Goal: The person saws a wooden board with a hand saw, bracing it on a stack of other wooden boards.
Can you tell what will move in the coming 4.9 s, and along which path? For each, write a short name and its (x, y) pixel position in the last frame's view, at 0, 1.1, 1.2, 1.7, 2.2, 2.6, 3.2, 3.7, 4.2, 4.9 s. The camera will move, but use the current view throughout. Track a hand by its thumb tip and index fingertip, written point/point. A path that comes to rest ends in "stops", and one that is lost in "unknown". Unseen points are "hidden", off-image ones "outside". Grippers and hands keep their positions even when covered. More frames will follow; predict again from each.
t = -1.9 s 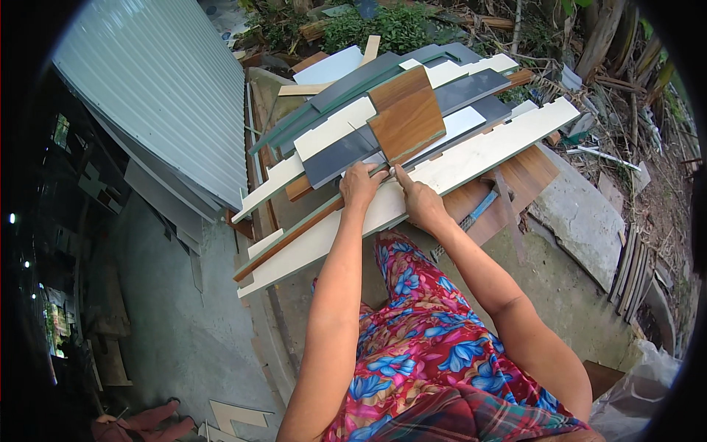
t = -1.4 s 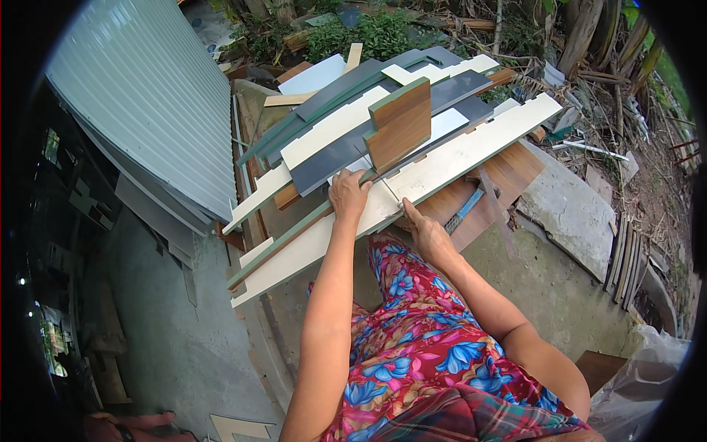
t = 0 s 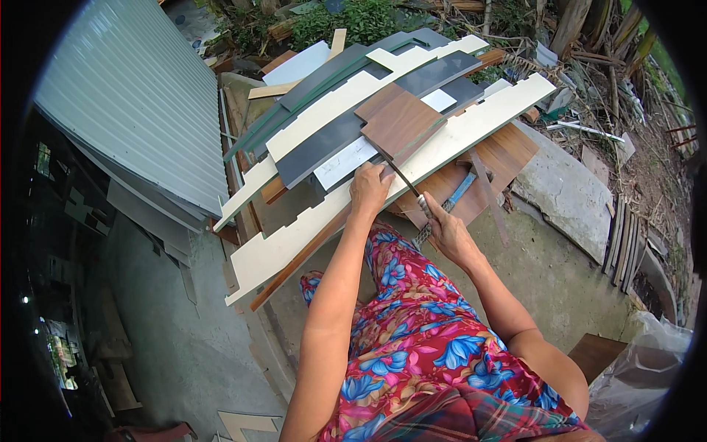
brown wood-grain board with green edges and a long narrow arm: (398, 130) (388, 133) (388, 125) (394, 101) (393, 104) (387, 100) stops
thin hand saw with a wrapped handle: (415, 192) (409, 183) (409, 182) (412, 168) (396, 151) (384, 145) stops
left hand: (392, 176)/(383, 168) (383, 185)/(375, 200) (381, 184)/(368, 198) (361, 160)/(347, 159) (355, 161)/(345, 153) (357, 160)/(346, 153) (363, 151)/(355, 140) (412, 201)/(373, 177) (406, 207)/(387, 188) (472, 218)/(471, 197)
right hand: (434, 222)/(428, 193) (435, 222)/(430, 193) (435, 220)/(430, 190) (432, 202)/(427, 174) (419, 181)/(408, 153) (408, 171)/(392, 148) (403, 165)/(392, 148) (404, 154)/(395, 142) stops

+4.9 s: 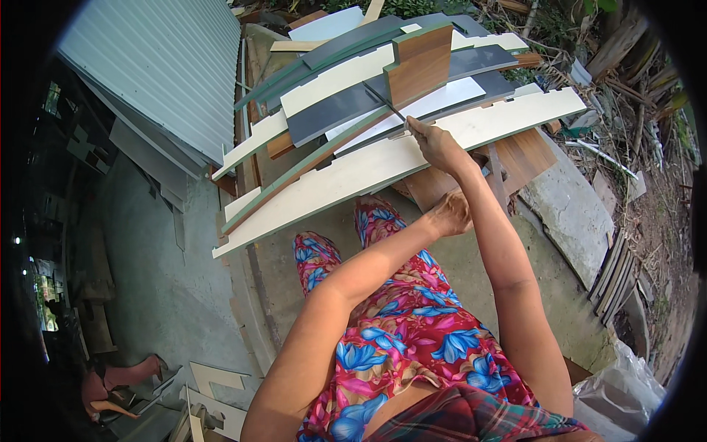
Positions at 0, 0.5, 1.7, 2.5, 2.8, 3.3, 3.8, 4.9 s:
left hand: (477, 211)/(479, 191) (348, 132)/(334, 114) (361, 132)/(353, 122) (360, 133)/(351, 123) (363, 133)/(354, 124) (360, 134)/(351, 124) (363, 133)/(355, 124) (392, 122)/(385, 115)
right hand: (415, 132)/(409, 119) (416, 140)/(408, 124) (419, 157)/(417, 130) (438, 149)/(443, 125) (526, 126)/(539, 121) (492, 152)/(497, 140) (421, 152)/(415, 125) (414, 149)/(406, 123)

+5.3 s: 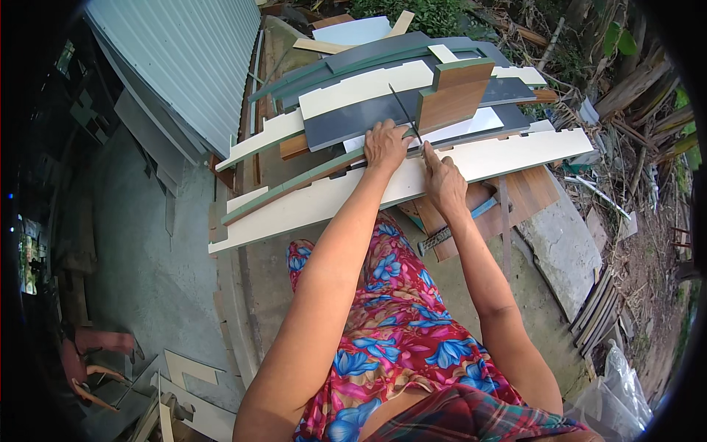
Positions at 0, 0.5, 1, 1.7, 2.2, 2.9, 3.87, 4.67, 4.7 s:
thin hand saw with a wrapped handle: (421, 141) (431, 167) (422, 148) (419, 141) (422, 140) (418, 137) (427, 167) (432, 176) (432, 174)
right hand: (431, 167)/(427, 145) (445, 195)/(441, 170) (431, 175)/(428, 151) (427, 168)/(425, 144) (433, 169)/(430, 145) (428, 161)/(423, 138) (437, 198)/(436, 171) (444, 207)/(443, 181) (443, 205)/(443, 179)

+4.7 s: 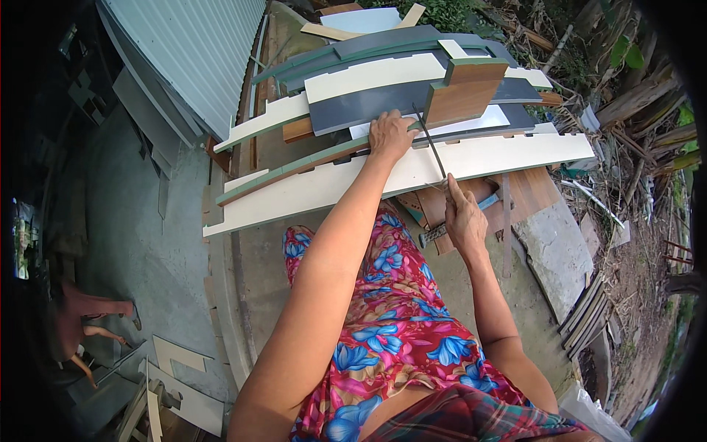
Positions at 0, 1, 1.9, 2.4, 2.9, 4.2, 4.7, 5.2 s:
brown wood-grain board with green edges and a long narrow arm: (456, 99) (457, 101) (455, 99) (455, 98) (456, 98) (460, 111) stops
thin hand saw with a wrapped handle: (441, 168) (428, 133) (424, 127) (445, 178) (429, 143) hidden (429, 139) (435, 156)
right hand: (449, 199)/(450, 173) (437, 159)/(434, 137) (433, 149)/(430, 129) (454, 209)/(454, 184) (435, 171)/(435, 148) unknown

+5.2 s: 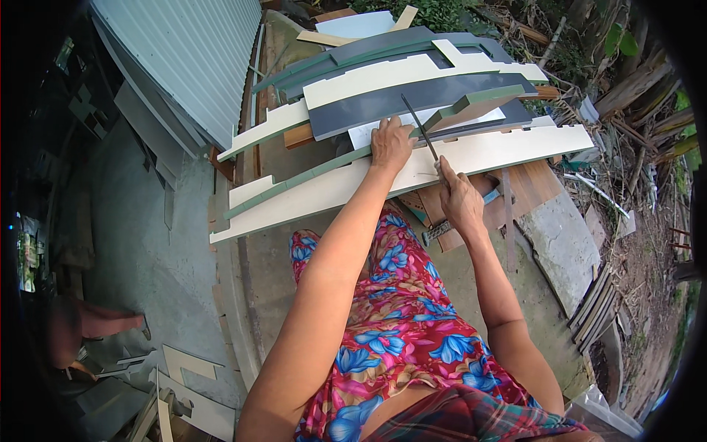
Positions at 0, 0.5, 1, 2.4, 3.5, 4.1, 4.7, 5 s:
thin hand saw with a wrapped handle: (434, 155) (443, 176) (435, 161) (436, 165) (426, 140) (429, 146) (419, 125) (427, 149)
right hand: (444, 185)/(443, 158) (451, 207)/(449, 180) (443, 191)/(442, 165) (444, 196)/(444, 170) (435, 168)/(434, 145) (438, 173)/(436, 150) (429, 154)/(423, 129) (437, 180)/(432, 155)

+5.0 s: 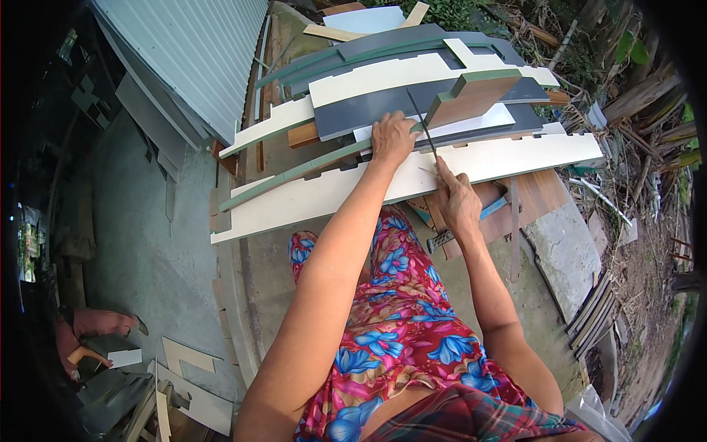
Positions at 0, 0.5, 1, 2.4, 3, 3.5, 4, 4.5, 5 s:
thin hand saw with a wrapped handle: (434, 151) (429, 137) (428, 131) (427, 131) (426, 128) (427, 134) (435, 153) (434, 158) (429, 155)
right hand: (444, 184)/(439, 158) (438, 167)/(434, 144) (437, 158)/(432, 135) (435, 158)/(433, 136) (435, 154)/(432, 130) (438, 156)/(437, 137) (446, 180)/(446, 156) (443, 183)/(442, 161) (439, 180)/(437, 158)

